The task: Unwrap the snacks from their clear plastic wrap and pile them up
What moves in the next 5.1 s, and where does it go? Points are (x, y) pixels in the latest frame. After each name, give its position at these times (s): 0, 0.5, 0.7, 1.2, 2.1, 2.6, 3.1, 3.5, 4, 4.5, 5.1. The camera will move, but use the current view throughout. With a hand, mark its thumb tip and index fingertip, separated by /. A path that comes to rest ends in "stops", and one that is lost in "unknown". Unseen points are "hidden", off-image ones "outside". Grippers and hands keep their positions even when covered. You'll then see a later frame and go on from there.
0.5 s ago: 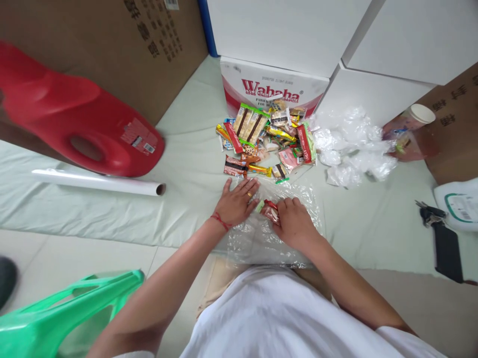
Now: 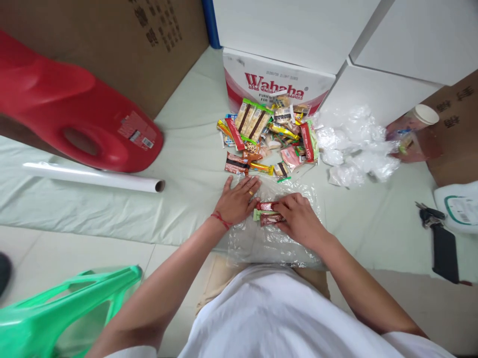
long red snack packet: (235, 134) (235, 134) (235, 134) (235, 134) (233, 131) (268, 175) (278, 201) (282, 199) (282, 199) (282, 199) (277, 204)
left hand: (258, 198)/(263, 183) (258, 199)/(263, 183) (259, 200)/(263, 183) (257, 197)/(263, 183) (256, 197)/(262, 183) (256, 197)/(262, 184) (255, 196)/(263, 183) (245, 206)/(256, 189) (242, 230)/(241, 208) (251, 219)/(244, 213) (237, 210)/(238, 223)
right hand: (276, 222)/(272, 209) (269, 219)/(265, 205) (271, 220)/(265, 206) (272, 222)/(265, 208) (235, 135)/(242, 133) (279, 180)/(272, 173) (288, 208)/(278, 200) (314, 255)/(308, 244) (312, 260)/(305, 247) (276, 203)/(272, 190) (272, 219)/(266, 218)

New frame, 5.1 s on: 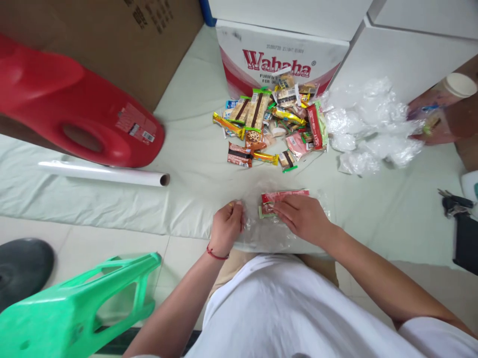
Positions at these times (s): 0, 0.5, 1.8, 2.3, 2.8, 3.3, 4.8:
red and green snack packets: (272, 206) (279, 205) (293, 204) (290, 203) (275, 205) (275, 203) (271, 198)
long red snack packet: (282, 196) (286, 197) (297, 194) (294, 196) (273, 195) (273, 193) (285, 191)
clear plastic wrap sheet: (273, 215) (285, 210) (292, 216) (283, 210) (264, 210) (264, 201) (280, 200)
left hand: (242, 201)/(244, 214) (261, 210)/(254, 177) (281, 211)/(292, 211) (276, 207)/(284, 215) (244, 229)/(254, 202) (235, 203)/(237, 211) (241, 183)/(243, 192)
right hand: (277, 210)/(272, 209) (278, 218)/(268, 216) (290, 250)/(289, 232) (295, 197)/(288, 195) (285, 190)/(281, 192) (286, 189)/(281, 191) (269, 218)/(261, 204)

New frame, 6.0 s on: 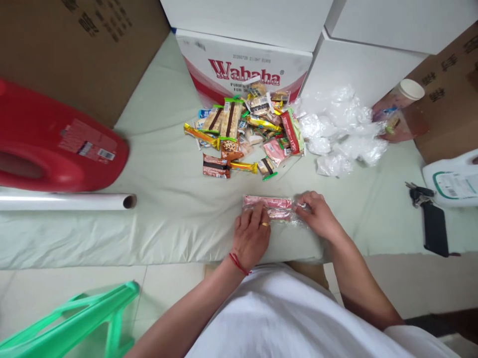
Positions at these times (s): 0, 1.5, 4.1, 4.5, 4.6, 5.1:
red and green snack packets: (272, 211) (270, 207) (401, 126) stops
long red snack packet: (268, 202) (267, 200) (400, 123) stops
clear plastic wrap sheet: (275, 208) (269, 205) (401, 125) stops
crumpled clear plastic wrap: hidden hidden hidden (352, 140) (352, 140) (327, 128)
left hand: (265, 222)/(269, 209) (275, 229)/(278, 207) unknown
right hand: (295, 207)/(296, 208) (289, 232)/(278, 226) (411, 143)/(402, 147) (338, 160)/(332, 161) (331, 152)/(327, 151) (338, 132)/(336, 133)

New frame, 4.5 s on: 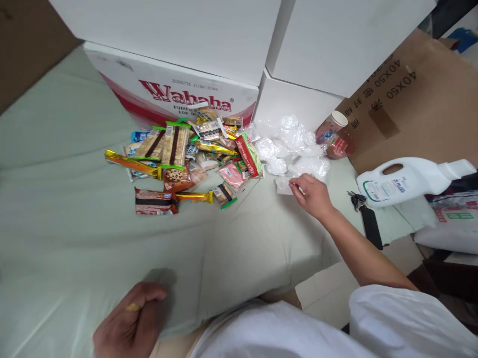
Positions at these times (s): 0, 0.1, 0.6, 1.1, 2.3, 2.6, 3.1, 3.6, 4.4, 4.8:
crumpled clear plastic wrap: (302, 167) (302, 167) (280, 154) (218, 212) (197, 207) (200, 197) (229, 208) (238, 217) (230, 208) (232, 209)
left hand: (155, 292)/(165, 294) (171, 270)/(180, 274) (221, 217)/(227, 217) (213, 213)/(219, 204) (198, 211)/(190, 206) (202, 207)/(196, 210) (215, 224)/(221, 228) (240, 235)/(232, 210) (225, 217)/(225, 218) (225, 216)/(226, 215)
right hand: (293, 182)/(289, 183) (287, 174)/(284, 173) (289, 157)/(288, 157) (235, 209)/(243, 209) (267, 163)/(275, 161) (254, 172)/(258, 175) (243, 198)/(250, 197) (253, 201)/(263, 202) (237, 212)/(247, 206) (235, 219)/(241, 220)

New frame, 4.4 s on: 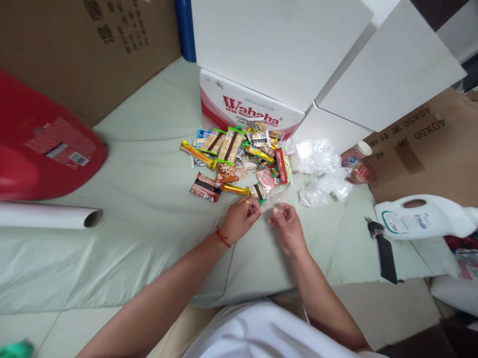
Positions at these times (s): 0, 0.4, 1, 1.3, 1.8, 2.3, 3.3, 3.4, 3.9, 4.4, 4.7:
crumpled clear plastic wrap: (269, 203) (271, 204) (266, 212) (260, 219) (267, 216) (260, 209) (275, 219) (276, 219) (262, 215) (259, 218) (257, 219)
left hand: (259, 212)/(259, 212) (261, 210)/(260, 210) (252, 193)/(255, 194) (261, 207)/(256, 205) (255, 196)/(255, 204) (244, 186)/(246, 194) (244, 185)/(243, 195) (247, 187)/(245, 197) (243, 185)/(258, 203) (261, 207)/(252, 207) (251, 193)/(244, 200)
right hand: (275, 207)/(279, 206) (272, 213)/(273, 216) (275, 231)/(275, 230) (271, 242)/(268, 237) (280, 211)/(279, 213) (293, 220)/(293, 224) (311, 236)/(315, 240) (312, 234)/(316, 240) (264, 201)/(265, 194) (263, 203)/(262, 198) (269, 215)/(262, 212)

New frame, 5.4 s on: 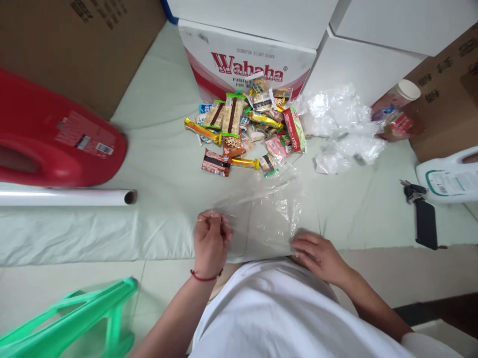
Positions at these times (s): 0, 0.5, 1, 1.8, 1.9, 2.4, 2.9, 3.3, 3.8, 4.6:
crumpled clear plastic wrap: (265, 214) (275, 217) (280, 212) (266, 216) (268, 216) (273, 214) (271, 215) (274, 217) (272, 218) (265, 215)
left hand: (223, 209)/(216, 216) (242, 247)/(236, 256) (252, 219)/(228, 201) (217, 196)/(224, 206) (220, 195)/(225, 206) (229, 193)/(231, 203) (227, 193)/(231, 202) (226, 190)/(228, 203) (222, 188)/(217, 194) (234, 188)/(230, 189)
right hand: (303, 250)/(293, 247) (256, 216)/(248, 204) (246, 227)/(239, 219) (292, 180)/(294, 186) (300, 181)/(301, 187) (308, 189)/(304, 182) (266, 264)/(244, 243) (252, 258)/(250, 260) (249, 266)/(247, 264) (235, 268)/(226, 263)

